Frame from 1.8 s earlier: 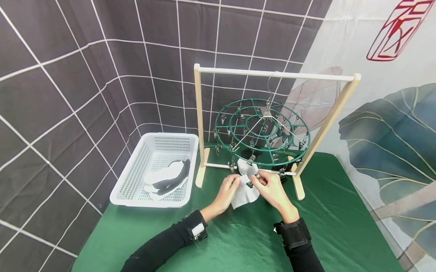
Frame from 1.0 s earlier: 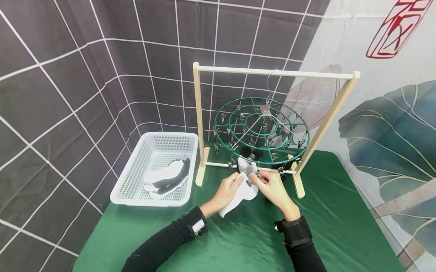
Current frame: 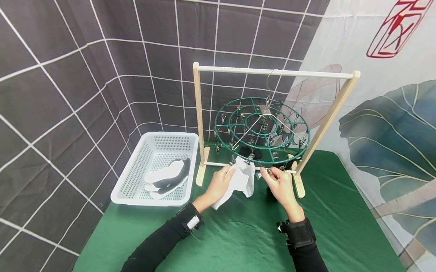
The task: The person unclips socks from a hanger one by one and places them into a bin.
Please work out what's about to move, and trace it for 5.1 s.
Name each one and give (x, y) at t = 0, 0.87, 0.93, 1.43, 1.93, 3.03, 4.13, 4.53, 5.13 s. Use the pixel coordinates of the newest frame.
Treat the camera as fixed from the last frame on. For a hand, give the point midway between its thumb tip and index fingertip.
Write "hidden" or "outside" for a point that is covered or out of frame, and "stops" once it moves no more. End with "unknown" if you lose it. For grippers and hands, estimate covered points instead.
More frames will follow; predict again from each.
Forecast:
white sock: (232, 187) (183, 165) (183, 165) (183, 170) (182, 173) (170, 173) stops
white sock: (248, 176) (248, 176) (248, 176) (248, 176) (248, 176) (248, 176) (248, 176) (248, 176) (241, 183)
left hand: (237, 172) (188, 152) (186, 153) (187, 160) (186, 161) (228, 140) (236, 149) (221, 147) (241, 169)
right hand: (272, 177) (268, 179) (268, 179) (270, 180) (268, 180) (267, 181) (249, 161) (253, 164) (256, 165)

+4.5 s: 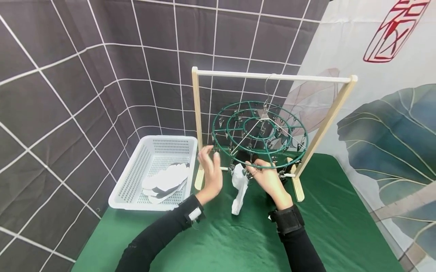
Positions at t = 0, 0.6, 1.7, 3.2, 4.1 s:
white sock: (240, 187) (240, 189) (220, 177) (177, 178) (169, 176)
left hand: (220, 151) (240, 173) (224, 162) (182, 164) (193, 155)
right hand: (253, 168) (255, 169) (260, 171) stops

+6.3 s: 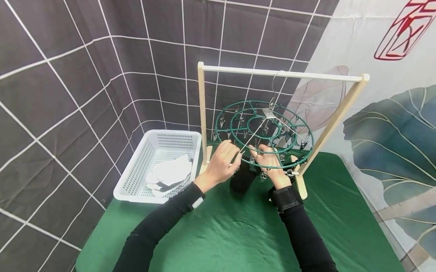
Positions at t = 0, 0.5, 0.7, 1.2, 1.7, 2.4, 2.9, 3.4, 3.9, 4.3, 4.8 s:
black sock: (243, 178) (243, 178) (246, 177) (245, 181) (236, 174) (203, 151) (184, 160) (186, 161) (176, 165) stops

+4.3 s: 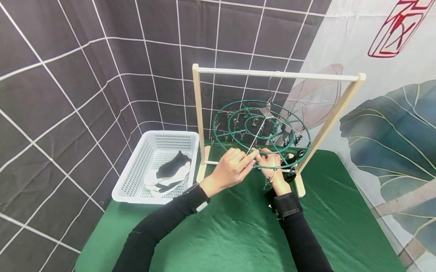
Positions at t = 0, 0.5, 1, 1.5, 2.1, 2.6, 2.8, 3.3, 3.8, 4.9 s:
black sock: hidden (266, 198) (266, 198) (266, 198) (266, 198) (266, 198) (266, 198) (266, 198) (242, 196) (240, 189)
left hand: (257, 157) (247, 160) (240, 156) (240, 154) (260, 167) (246, 159) (244, 157) (241, 170) (248, 185) (243, 184)
right hand: (260, 155) (259, 158) (276, 174) (280, 178) (271, 177) (259, 181) (257, 182) (260, 183) (261, 180) (262, 179)

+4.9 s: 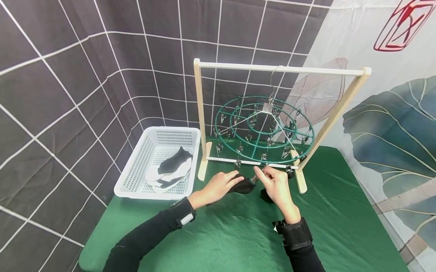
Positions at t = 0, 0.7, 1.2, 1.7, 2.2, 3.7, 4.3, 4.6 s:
black sock: (242, 186) (218, 158) (187, 158) (185, 157) (176, 163) stops
left hand: (244, 181) (218, 156) (187, 151) (187, 156) (220, 139) (241, 148) (260, 161) (256, 162)

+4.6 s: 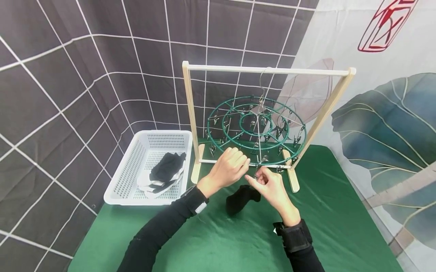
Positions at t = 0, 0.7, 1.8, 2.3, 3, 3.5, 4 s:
black sock: (242, 199) (248, 200) (241, 193) (212, 163) (176, 164) stops
left hand: (248, 163) (248, 186) (245, 192) (211, 160) (175, 156) (177, 161) (179, 167)
right hand: (256, 179) (260, 179) (267, 178) (267, 180) (265, 179) (266, 180) (261, 180)

